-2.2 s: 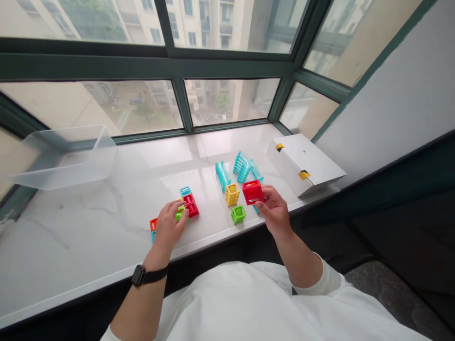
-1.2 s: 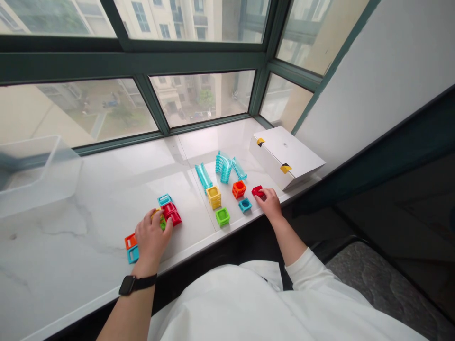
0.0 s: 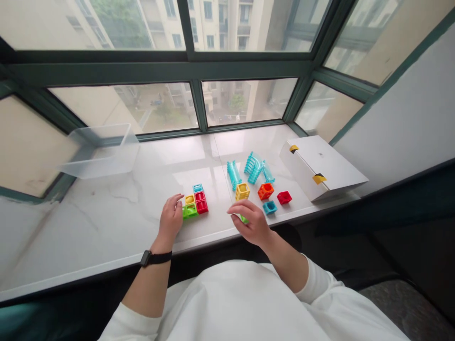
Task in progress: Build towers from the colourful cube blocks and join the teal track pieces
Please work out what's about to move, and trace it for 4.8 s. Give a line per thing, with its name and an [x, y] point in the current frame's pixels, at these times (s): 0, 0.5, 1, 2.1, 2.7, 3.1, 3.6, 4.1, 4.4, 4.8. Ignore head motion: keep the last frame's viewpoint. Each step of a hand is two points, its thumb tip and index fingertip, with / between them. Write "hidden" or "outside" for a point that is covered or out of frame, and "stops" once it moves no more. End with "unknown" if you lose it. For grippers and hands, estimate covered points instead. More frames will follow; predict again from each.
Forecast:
teal cube block: hidden [170, 226] [169, 228] [221, 190] [235, 203] [235, 215] [265, 211] [276, 203] stops
left hand: [180, 202]/[185, 196] [177, 224]/[165, 219] [173, 228]/[162, 218] [214, 200]/[207, 186] [232, 213]/[225, 198] [237, 223]/[229, 209] [266, 222]/[264, 205] [273, 212]/[272, 200] stops
right hand: [235, 215]/[229, 214] [193, 227]/[188, 216] [179, 228]/[169, 216] [228, 199]/[221, 194] [243, 210]/[236, 206] [249, 216]/[245, 202] [269, 210]/[276, 200] [271, 213]/[272, 210] stops

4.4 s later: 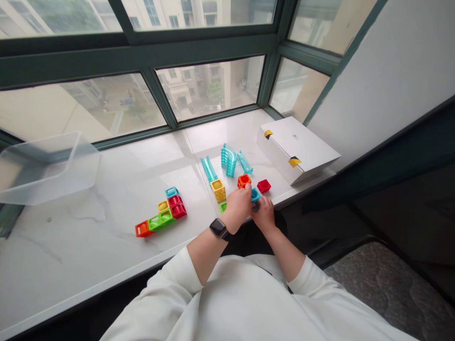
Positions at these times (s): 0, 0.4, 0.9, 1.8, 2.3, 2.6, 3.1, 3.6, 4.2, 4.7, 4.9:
red cube block: [178, 210] [178, 210] [178, 210] [178, 210] [178, 210] [178, 212] [179, 215] [175, 211] [168, 215] [170, 224] [179, 225]
left hand: [251, 203]/[249, 191] [251, 204]/[249, 192] [251, 203]/[250, 189] [151, 219]/[149, 212] [168, 204]/[172, 196] [170, 205]/[174, 196] [170, 206]/[173, 200] [170, 207]/[173, 200] [167, 228]/[149, 208] [171, 235]/[155, 221] [180, 236]/[166, 227]
right hand: [253, 204]/[254, 204] [253, 205]/[254, 203] [253, 204]/[254, 204] [261, 205]/[268, 193] [182, 225]/[176, 215] [184, 221]/[180, 211] [188, 220]/[184, 219] [183, 218]/[183, 216] [177, 222]/[183, 216] [175, 226]/[178, 222] [180, 220]/[185, 224]

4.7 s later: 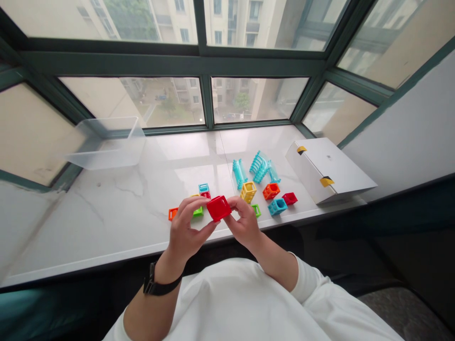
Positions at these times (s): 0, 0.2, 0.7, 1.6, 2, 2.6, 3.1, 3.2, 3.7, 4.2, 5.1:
red cube block: [218, 208] [225, 212] [224, 209] [290, 192] [295, 188] [296, 193] stops
left hand: [217, 219]/[210, 203] [224, 221]/[219, 210] [220, 213]/[215, 204] [285, 200]/[288, 187] [292, 195]/[292, 186] [291, 196]/[291, 191] [290, 197]/[289, 191] [289, 197]/[288, 191] [302, 195]/[299, 183] [200, 201]/[199, 195] [190, 205]/[198, 197]
right hand: [221, 212]/[223, 210] [224, 208]/[228, 212] [231, 221]/[235, 201] [301, 204]/[307, 187] [289, 202]/[299, 192] [285, 201]/[288, 202] [285, 202]/[288, 202] [285, 202]/[288, 202] [286, 202]/[289, 202] [294, 204]/[301, 194] [204, 223]/[199, 211]

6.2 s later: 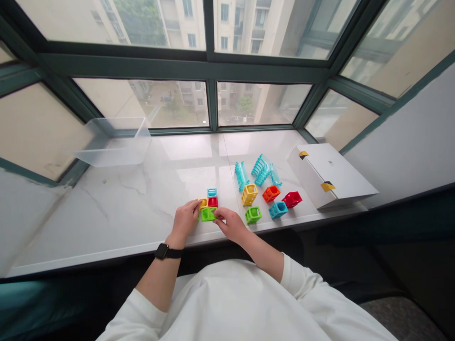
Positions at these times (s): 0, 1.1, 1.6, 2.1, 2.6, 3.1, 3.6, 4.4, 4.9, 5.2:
green cube block: [208, 214] [223, 203] [230, 214] [251, 224] [257, 212] stops
left hand: [198, 206]/[203, 202] [217, 205]/[218, 205] [224, 205]/[224, 203] [249, 242]/[246, 219] [254, 222]/[252, 208] [251, 220]/[251, 203] [252, 218]/[251, 205] [248, 221]/[243, 206] [203, 209]/[200, 200] [191, 219]/[187, 203]
right hand: [214, 220]/[214, 219] [227, 213]/[236, 194] [232, 222]/[233, 206] [254, 228]/[257, 230] [263, 219]/[263, 219] [263, 213]/[263, 215] [262, 215]/[262, 216] [270, 217]/[270, 211] [229, 224]/[222, 218] [204, 223]/[198, 213]

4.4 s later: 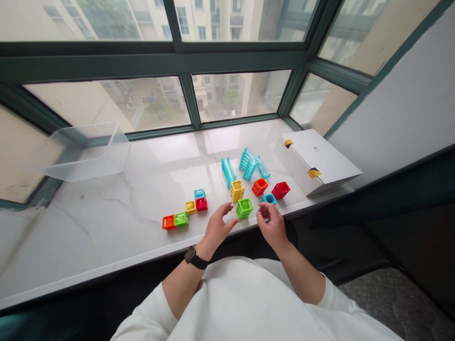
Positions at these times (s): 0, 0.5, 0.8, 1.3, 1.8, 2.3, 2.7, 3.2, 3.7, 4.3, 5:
orange cube block: [168, 223] [170, 222] [172, 222] [164, 221] [156, 214] [184, 210] [215, 204] [240, 195] [259, 174] [261, 178] [262, 180]
left hand: [238, 219]/[232, 204] [191, 212]/[186, 204] [180, 224]/[174, 209] [169, 223]/[167, 215] [163, 210]/[160, 203] [197, 209]/[190, 203] [212, 207]/[213, 199] [241, 204]/[240, 188] [256, 182]/[256, 170] [261, 184]/[258, 174] [260, 185]/[257, 177]
right hand: [258, 212]/[258, 206] [215, 226]/[207, 221] [192, 227]/[185, 217] [186, 235]/[178, 222] [182, 234]/[177, 214] [196, 217]/[192, 208] [223, 208]/[220, 206] [247, 200]/[243, 199] [269, 182]/[263, 175] [261, 188]/[260, 180] [261, 188]/[261, 181]

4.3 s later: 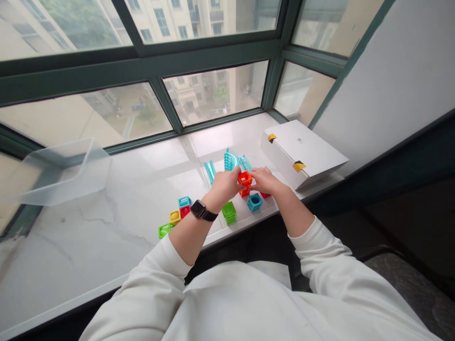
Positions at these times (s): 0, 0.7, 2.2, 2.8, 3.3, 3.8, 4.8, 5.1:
green cube block: [165, 231] [165, 231] [165, 231] [165, 231] [158, 235] [145, 228] [175, 224] [176, 225]
left hand: [244, 186]/[240, 176] [244, 187]/[240, 178] [165, 214]/[164, 210] [178, 227]/[166, 216] [168, 232]/[161, 226] [155, 235]/[146, 219] [189, 235]/[170, 217] [180, 235]/[179, 211]
right hand: [247, 189]/[246, 180] [247, 189]/[247, 181] [250, 189]/[248, 181] [199, 220]/[189, 214] [181, 237]/[176, 217] [170, 229]/[166, 220] [187, 226]/[188, 229] [202, 222]/[204, 220]

